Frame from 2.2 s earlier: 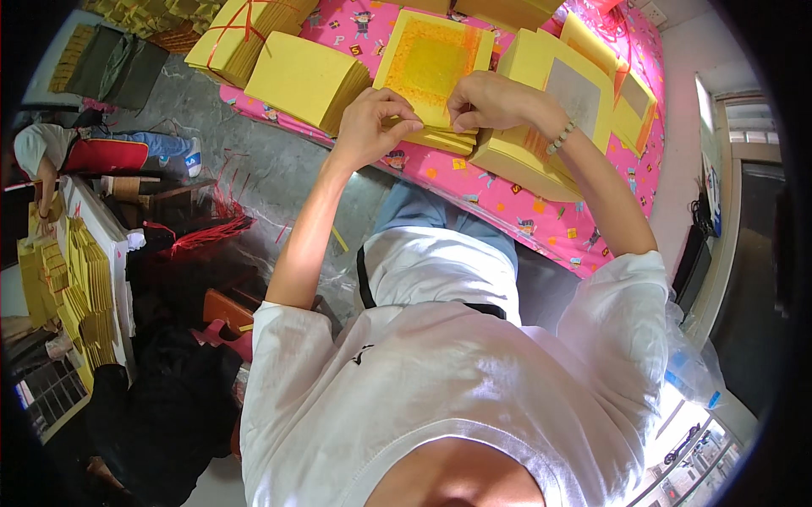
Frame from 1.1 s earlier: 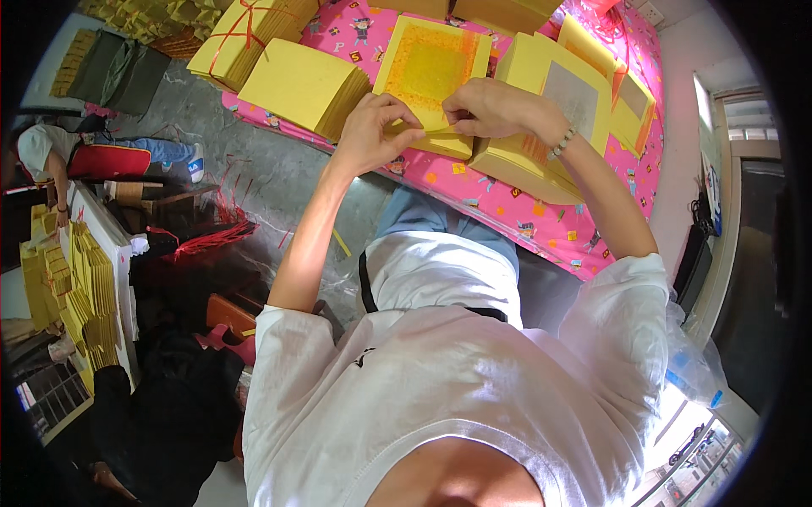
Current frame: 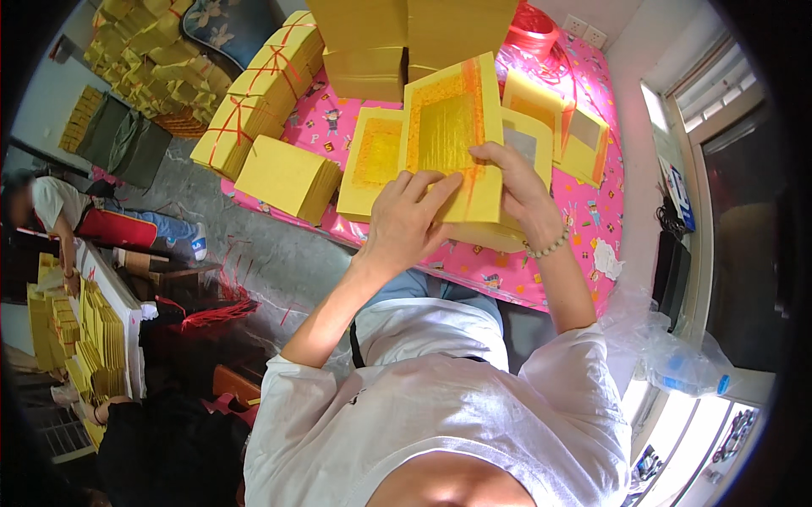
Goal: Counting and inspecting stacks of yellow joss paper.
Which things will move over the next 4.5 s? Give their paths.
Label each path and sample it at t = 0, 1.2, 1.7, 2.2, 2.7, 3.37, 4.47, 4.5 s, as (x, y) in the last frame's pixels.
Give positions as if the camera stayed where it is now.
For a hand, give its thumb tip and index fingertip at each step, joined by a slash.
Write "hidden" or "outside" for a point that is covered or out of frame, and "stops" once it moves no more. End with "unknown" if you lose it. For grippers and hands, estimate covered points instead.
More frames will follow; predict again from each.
sheaf of yellow joss paper with gold foil: (452, 137) (479, 190) (488, 192) stops
left hand: (444, 217)/(458, 178) (489, 185)/(488, 179) (489, 182)/(493, 176) (491, 182)/(496, 177) (493, 182)/(495, 179) stops
right hand: (474, 146)/(460, 136) (478, 210)/(511, 160) (515, 185)/(508, 163) (520, 183)/(509, 165) stops

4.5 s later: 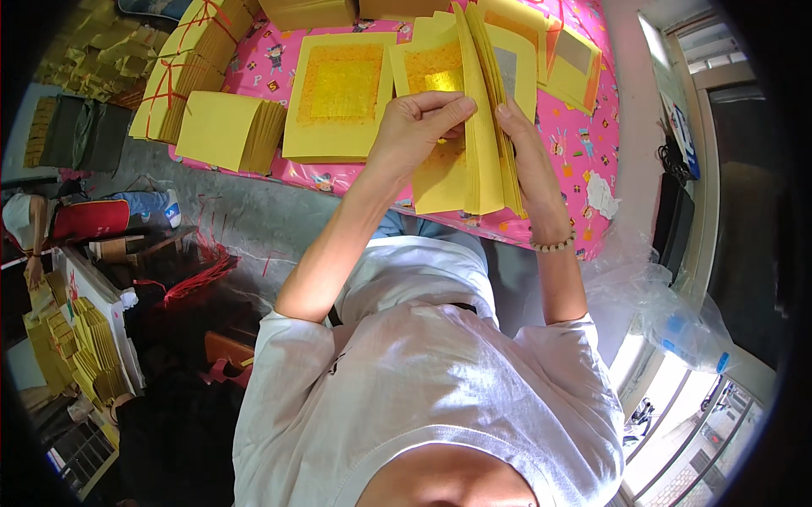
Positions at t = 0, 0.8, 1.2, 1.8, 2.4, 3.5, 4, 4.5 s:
sheaf of yellow joss paper with gold foil: (464, 117) (466, 115) (466, 115) (465, 116) (466, 114) (459, 111) (457, 116) (369, 119)
left hand: (471, 103)/(471, 103) (474, 105)/(473, 107) (474, 105)/(474, 108) (476, 105)/(476, 109) (477, 105)/(477, 109) (461, 98)/(466, 104) (457, 95)/(460, 106) (336, 93)/(345, 79)

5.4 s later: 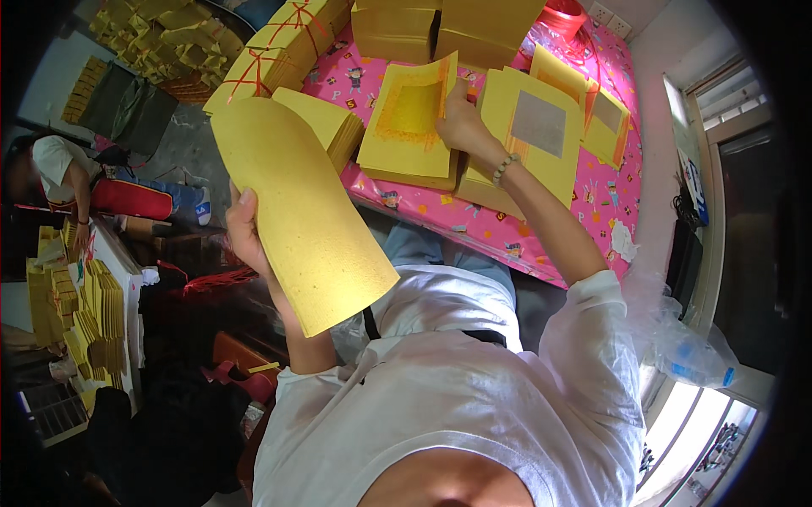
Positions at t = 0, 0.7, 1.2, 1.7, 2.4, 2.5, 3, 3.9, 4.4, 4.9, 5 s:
sheaf of yellow joss paper with gold foil: (304, 209) (454, 104) (542, 87) (546, 89) (560, 61) (552, 65) (552, 109) (538, 120) (554, 142) (534, 114) (533, 110)
sheaf of yellow joss paper with gold foil: (414, 112) (425, 110) (440, 108) stops
left hand: (240, 193)/(258, 161) (415, 81)/(428, 59) (496, 101)/(487, 82) (502, 106)/(490, 86) (499, 71)/(501, 49) (500, 67)/(509, 45) (504, 94)/(528, 72) (507, 104)/(500, 62) (543, 131)/(534, 88) (523, 118)/(517, 84) (521, 110)/(515, 78)
right hand: (440, 119)/(461, 89) (514, 91)/(492, 87) (576, 116)/(584, 106) (570, 117)/(581, 103) (599, 107)/(614, 91) (624, 91)/(656, 71) (590, 101)/(593, 89) (613, 102)/(599, 90) (557, 104)/(534, 88) (541, 137)/(558, 102) (538, 129)/(555, 97)

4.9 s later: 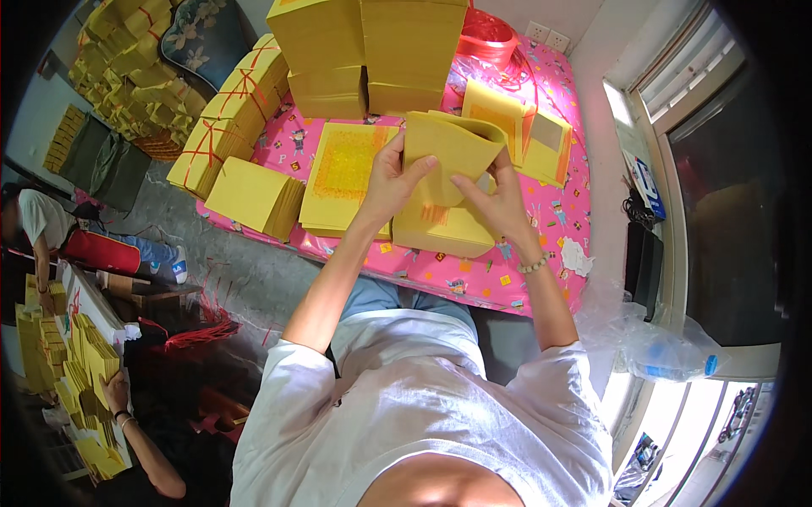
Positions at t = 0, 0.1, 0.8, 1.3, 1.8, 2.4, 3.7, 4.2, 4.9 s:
sheaf of yellow joss paper with gold foil: (450, 155) (448, 151) (444, 157) (446, 154) (448, 158) (428, 169) (409, 194) (391, 191) (357, 186)
left hand: (439, 161)/(431, 128) (436, 153)/(429, 122) (443, 128)/(444, 124) (442, 134)/(441, 118) (439, 150)/(428, 115) (420, 143)/(418, 134) (394, 174)/(393, 152) (377, 168)/(378, 150) (344, 169)/(343, 150)
right hand: (458, 176)/(473, 137) (455, 169)/(470, 133) (465, 130)/(454, 129) (466, 141)/(463, 124) (468, 159)/(473, 126) (444, 141)/(437, 138) (444, 172)/(435, 179) (419, 180)/(417, 191) (397, 204)/(396, 214)

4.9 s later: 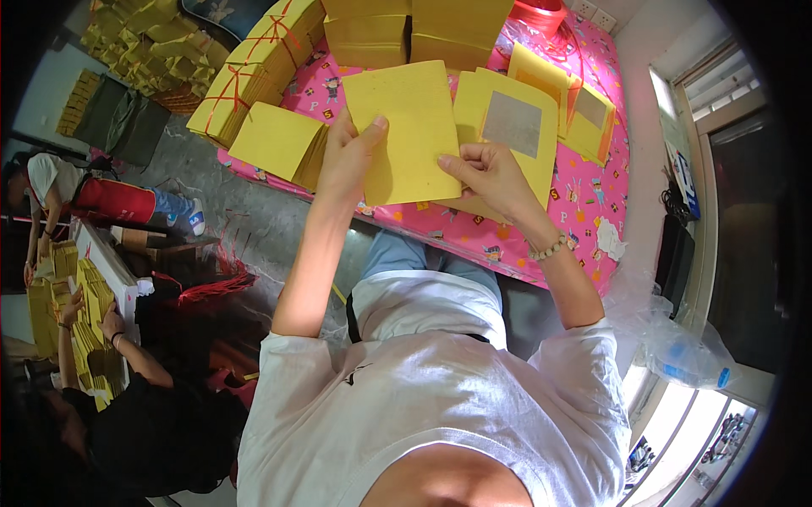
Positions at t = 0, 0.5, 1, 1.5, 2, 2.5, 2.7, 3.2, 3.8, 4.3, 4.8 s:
sheaf of yellow joss paper with gold foil: (403, 134) (353, 133) (310, 161) (269, 135) (280, 143) (284, 142) (284, 142) (288, 142) (275, 143) stops
left hand: (386, 117)/(385, 98) (339, 132)/(328, 113) (304, 169)/(292, 153) (252, 143)/(250, 136) (265, 149)/(262, 145) (272, 148)/(260, 146) (271, 149)/(257, 148) (272, 153)/(236, 150) (320, 163)/(305, 146) (365, 185)/(330, 153) (367, 189)/(353, 154)
right hand: (441, 160)/(438, 170) (420, 166)/(422, 174) (351, 147)/(364, 154) (284, 112)/(296, 110) (292, 123)/(305, 120) (299, 124)/(312, 120) (299, 125)/(308, 114) (299, 125)/(308, 112) (399, 90)/(405, 69) (406, 97)/(408, 76) (406, 114)/(411, 94)

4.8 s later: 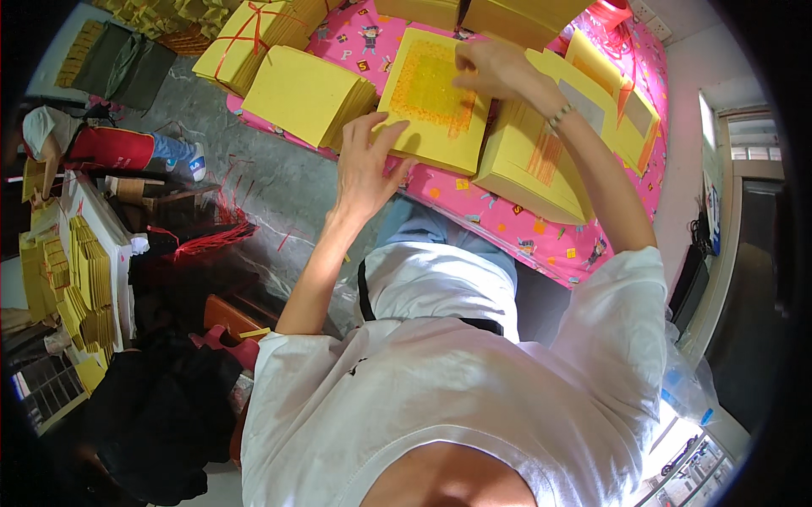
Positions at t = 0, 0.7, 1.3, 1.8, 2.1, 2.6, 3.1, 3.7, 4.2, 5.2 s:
sheaf of yellow joss paper with gold foil: (434, 95) (438, 95) (437, 92) (440, 82) (461, 50) (562, 119) (556, 133) (548, 135) (541, 132) (549, 129)
left hand: (406, 158)/(396, 117) (421, 155)/(421, 148) (421, 148)/(416, 141) (437, 136)/(440, 117) (422, 101)/(432, 77) (541, 199)/(559, 153) (505, 139)/(517, 110) (549, 166)/(539, 154) (543, 156)/(537, 151) (553, 157)/(544, 147)
right hand: (459, 80)/(466, 60) (477, 168)/(477, 152) (473, 150)/(474, 139) (459, 128)/(468, 111) (505, 46)/(493, 57) (589, 126)/(570, 97) (621, 159)/(597, 123) (557, 171)/(571, 129) (565, 164)/(569, 124) (577, 164)/(571, 124)

